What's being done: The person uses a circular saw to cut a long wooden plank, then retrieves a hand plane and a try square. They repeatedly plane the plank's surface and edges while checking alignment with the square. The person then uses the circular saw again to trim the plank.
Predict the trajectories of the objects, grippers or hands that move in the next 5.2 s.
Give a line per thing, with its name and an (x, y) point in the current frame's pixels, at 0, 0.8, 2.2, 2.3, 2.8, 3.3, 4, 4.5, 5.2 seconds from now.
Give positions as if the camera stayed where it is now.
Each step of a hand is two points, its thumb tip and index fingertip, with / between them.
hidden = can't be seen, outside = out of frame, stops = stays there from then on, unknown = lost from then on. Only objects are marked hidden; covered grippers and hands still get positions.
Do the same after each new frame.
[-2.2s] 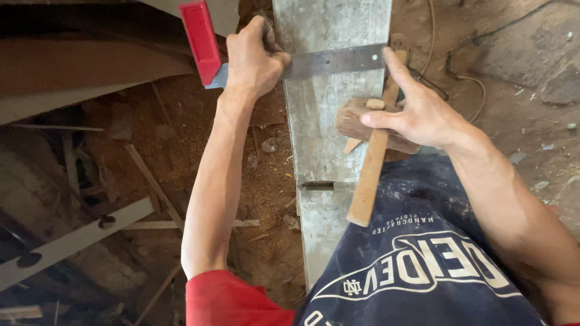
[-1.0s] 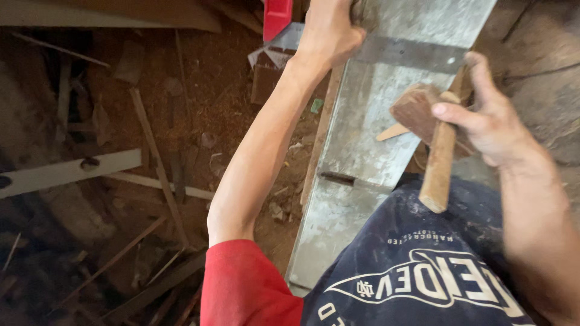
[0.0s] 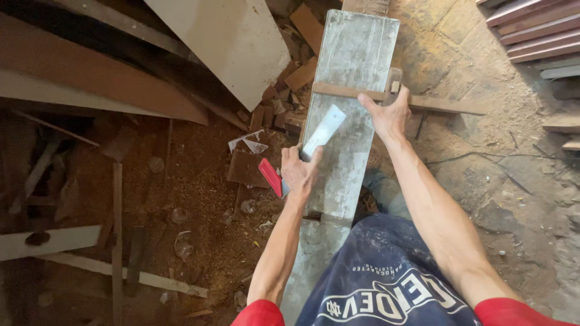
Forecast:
try square with red handle: (308, 154) (316, 161) (315, 157) (315, 154) (314, 154) (321, 100) (326, 71) (326, 74) (327, 80)
wooden marking gauge: (393, 96) (404, 66) (414, 31) (403, 66) (414, 13) (428, 136) (396, 119) stops
left hand: (321, 149)/(302, 146) (333, 155)/(303, 147) (331, 150)/(303, 146) (331, 151)/(303, 147) (328, 150)/(302, 146) (320, 97)/(320, 88) (321, 64)/(323, 51) (318, 65)/(320, 47) (319, 69)/(318, 59)
right hand: (362, 97)/(398, 84) (368, 67)/(413, 52) (378, 37)/(416, 28) (367, 68)/(408, 57) (384, 15)/(425, 10) (426, 125)/(424, 105) (390, 107)/(396, 78) (388, 108)/(395, 77) (389, 110)/(398, 83)

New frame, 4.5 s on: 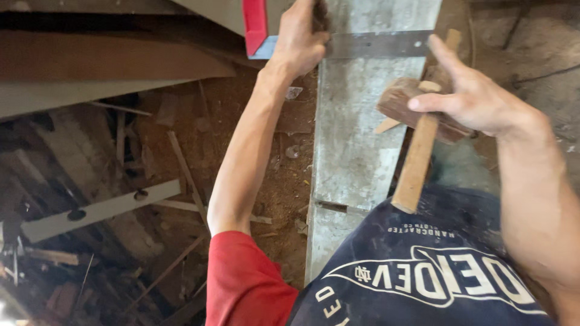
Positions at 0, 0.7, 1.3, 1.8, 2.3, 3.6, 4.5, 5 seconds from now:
try square with red handle: (333, 45) (341, 44) (349, 33) (347, 30) (310, 139) (328, 158) (314, 170) (295, 134)
wooden marking gauge: (426, 113) (432, 109) (429, 112) (427, 108) (475, 78) (444, 70) (401, 186) (426, 111)
left hand: (322, 34)/(320, 8) (329, 28)/(326, 14) (337, 13)/(334, 16) (334, 4)/outside (305, 142)/(305, 137) (329, 151)/(321, 153) (327, 173)/(313, 166) (324, 107)/(313, 102)
right hand: (414, 104)/(437, 39) (418, 105)/(443, 42) (413, 101)/(424, 32) (413, 97)/(437, 32) (431, 84)/(475, 59) (392, 62)/(468, 30) (369, 174)/(421, 162) (383, 107)/(437, 89)

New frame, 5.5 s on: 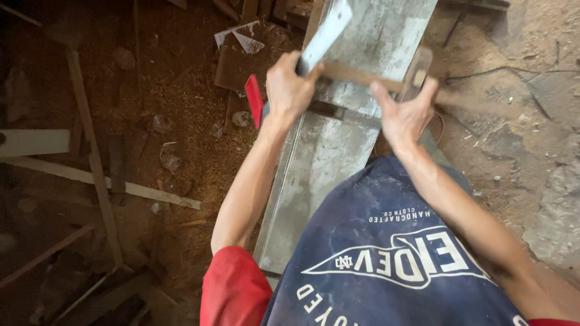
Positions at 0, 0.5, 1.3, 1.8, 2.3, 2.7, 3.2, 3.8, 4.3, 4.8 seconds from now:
try square with red handle: (304, 65) (316, 35) (303, 103) (311, 89) outside (337, 10) (411, 35) outside outside outside
wooden marking gauge: (412, 86) (436, 43) (400, 118) (408, 110) outside (483, 21) (448, 37) outside outside outside
left hand: (321, 64)/(308, 63) (317, 35)/(319, 16) (307, 103)/(309, 88) (306, 93)/(316, 65) outside outside outside outside outside outside
right hand: (374, 83)/(422, 74) (390, 44)/(440, 35) (364, 112)/(408, 104) (375, 96)/(417, 89) outside (491, 17)/outside (550, 6)/(481, 26) outside outside outside

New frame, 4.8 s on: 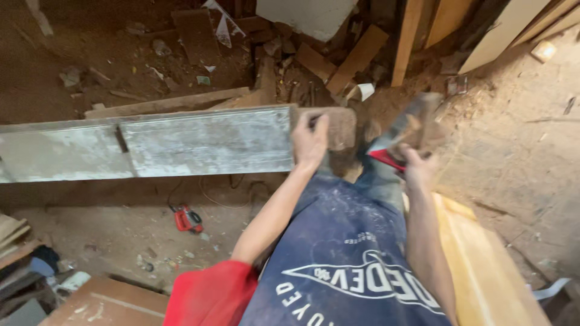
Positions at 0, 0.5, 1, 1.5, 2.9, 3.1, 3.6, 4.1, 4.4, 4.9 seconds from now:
try square with red handle: (385, 145) (372, 120) (357, 85) hidden hidden (345, 95) stops
wooden marking gauge: (424, 127) (378, 95) (358, 61) hidden (341, 92) stops
wooden saw guide fence with metal rod: (297, 185) (297, 185) (297, 185) (297, 185) (307, 184) (306, 184) (307, 197) (271, 247) (247, 243) (252, 227)
left hand: (326, 118)/(324, 115) (365, 137)/(372, 147) (388, 139)/(392, 143) (369, 162)/(373, 165) (334, 201)/(336, 200) (323, 198)/(324, 197) (325, 204)/(331, 202) (270, 242)/(275, 234) (251, 241)/(256, 234) (260, 229)/(262, 223)
right hand: (404, 146)/(411, 145) (368, 103)/(382, 94) (351, 73)/(370, 48) (388, 128)/(386, 126) (313, 168)/(311, 166) (317, 169)/(313, 166) (323, 193)/(318, 183) (273, 233)/(274, 224) (221, 178)/(225, 172) (206, 155)/(201, 142)

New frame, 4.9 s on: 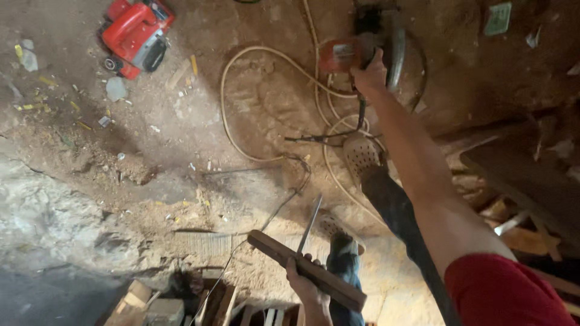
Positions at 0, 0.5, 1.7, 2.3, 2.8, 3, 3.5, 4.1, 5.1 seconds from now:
wooden saw guide fence with metal rod: (304, 267) outside outside outside outside stops
circular saw: (364, 53) (380, 235) hidden outside outside hidden outside outside outside
left hand: (289, 260)/(300, 256) outside/(277, 321) outside outside outside unknown
right hand: (353, 67)/(379, 45) (364, 264)/(364, 233) unknown

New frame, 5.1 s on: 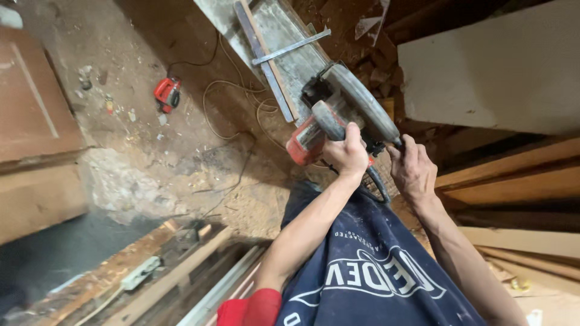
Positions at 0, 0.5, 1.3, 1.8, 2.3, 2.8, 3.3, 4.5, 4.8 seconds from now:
wooden saw guide fence with metal rod: (267, 60) (267, 60) (267, 60) (267, 60) (259, 85) (241, 150) (260, 157) (251, 170) (248, 168)
circular saw: (343, 116) (342, 114) (342, 116) (332, 113) (329, 116) (319, 134) (317, 161) (318, 168) (311, 169)
left hand: (352, 123)/(353, 130) (354, 125)/(352, 126) (356, 128)/(356, 137) (290, 92)/(289, 112) (271, 103)/(266, 108) (242, 151)/(257, 159) (262, 158)/(273, 173) (253, 171)/(265, 178) (248, 170)/(262, 178)
right hand: (391, 147)/(405, 134) (394, 142)/(403, 135) (415, 129)/(403, 144) (335, 149)/(345, 120) (324, 141)/(329, 123) (308, 158)/(317, 141) (303, 180)/(314, 166) (311, 204)/(316, 179) (305, 204)/(311, 177)

